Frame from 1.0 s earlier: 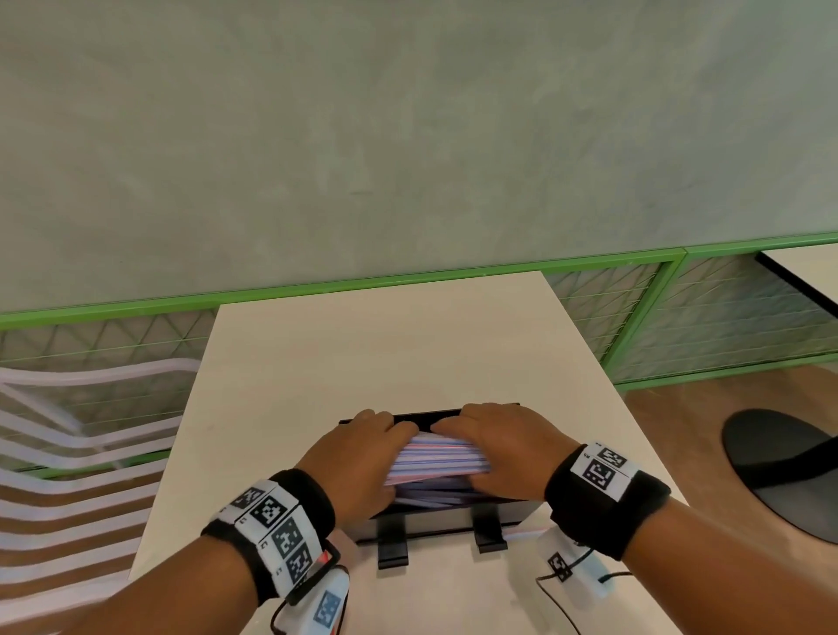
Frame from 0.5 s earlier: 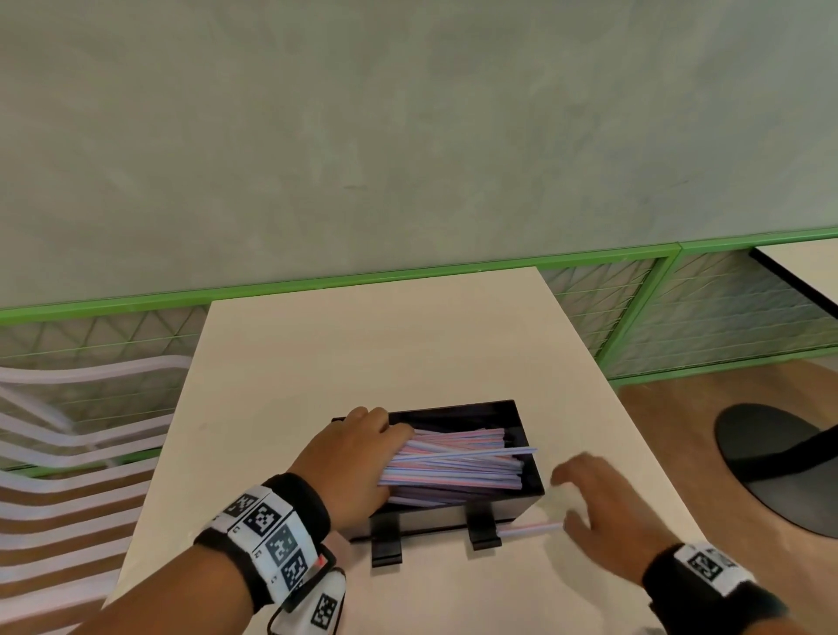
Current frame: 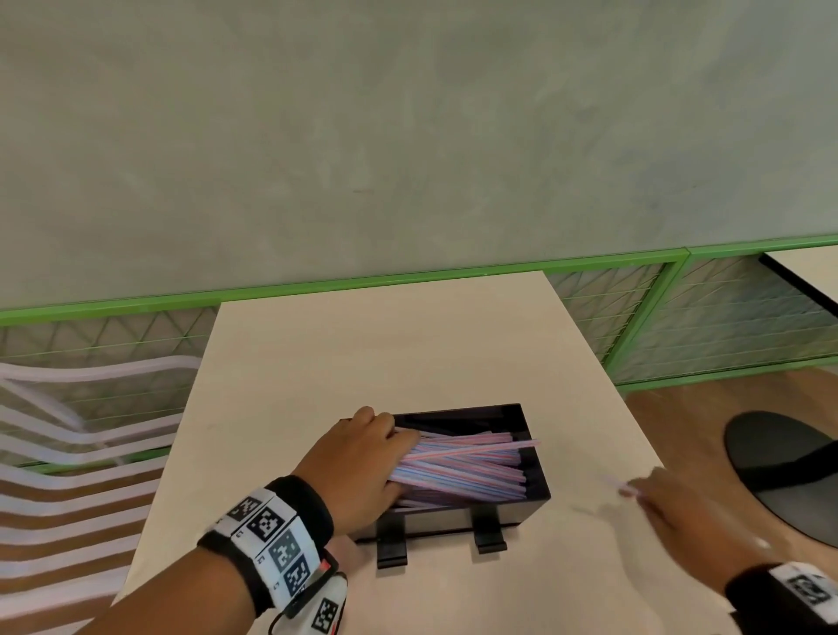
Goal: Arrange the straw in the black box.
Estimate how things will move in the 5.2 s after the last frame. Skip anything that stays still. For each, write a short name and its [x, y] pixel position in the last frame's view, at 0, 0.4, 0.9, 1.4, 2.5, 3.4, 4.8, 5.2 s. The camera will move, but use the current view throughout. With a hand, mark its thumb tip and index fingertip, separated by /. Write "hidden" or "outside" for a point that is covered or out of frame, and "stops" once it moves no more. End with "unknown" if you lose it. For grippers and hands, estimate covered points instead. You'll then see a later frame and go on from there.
bundle of pink and blue striped straws: [449, 467] [433, 467] [422, 465] [436, 471] [428, 473] [434, 471] [426, 469] [433, 473]
single striped straw: [632, 492] [469, 426] hidden hidden hidden hidden hidden hidden
left hand: [407, 477]/[421, 433] [390, 486]/[401, 444] [407, 470]/[411, 409] [403, 485]/[409, 448] [385, 442]/[409, 427] [416, 457]/[397, 429] [384, 476]/[387, 458] [383, 492]/[405, 447]
right hand: [639, 499]/[617, 496] [450, 441]/[422, 398] [423, 469]/[407, 418] [447, 500]/[431, 449] [434, 498]/[413, 436] [438, 490]/[438, 438] [451, 492]/[438, 450] [460, 490]/[434, 442]

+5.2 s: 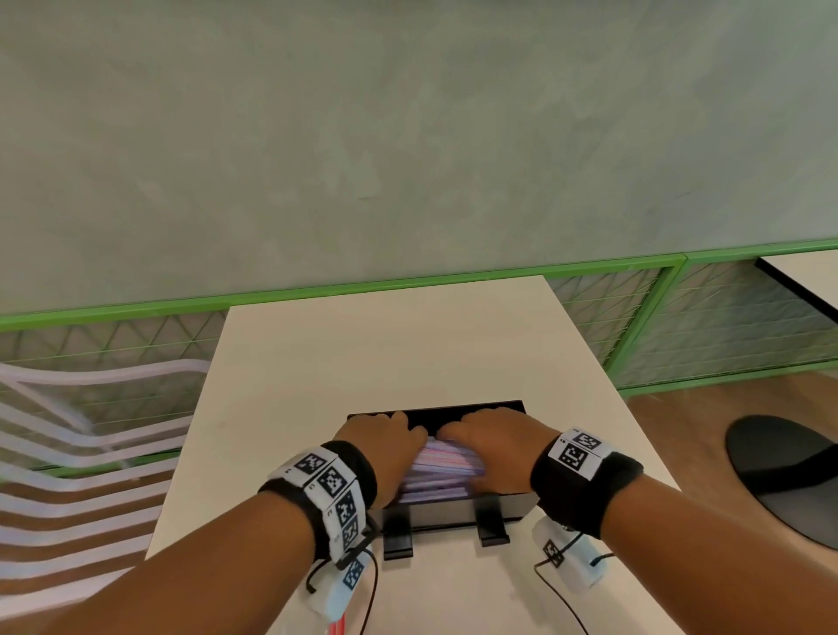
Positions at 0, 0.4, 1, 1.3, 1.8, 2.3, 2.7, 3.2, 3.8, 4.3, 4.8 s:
left hand: [391, 484]/[411, 442] [420, 488]/[425, 432] [349, 460]/[364, 466] [379, 469]/[388, 468] [389, 455]/[400, 445] [393, 476]/[404, 444] [384, 427]/[391, 416] [388, 454]/[396, 444] [410, 450]/[412, 450] [365, 395]/[383, 398] [411, 447]/[415, 453]
right hand: [465, 483]/[440, 437] [453, 478]/[434, 422] [468, 464]/[459, 453] [464, 468]/[444, 442] [462, 451]/[448, 438] [460, 455]/[451, 450] [460, 459]/[442, 423] [458, 457]/[451, 440] [457, 468]/[461, 454] [450, 482]/[436, 426] [444, 464]/[436, 423]

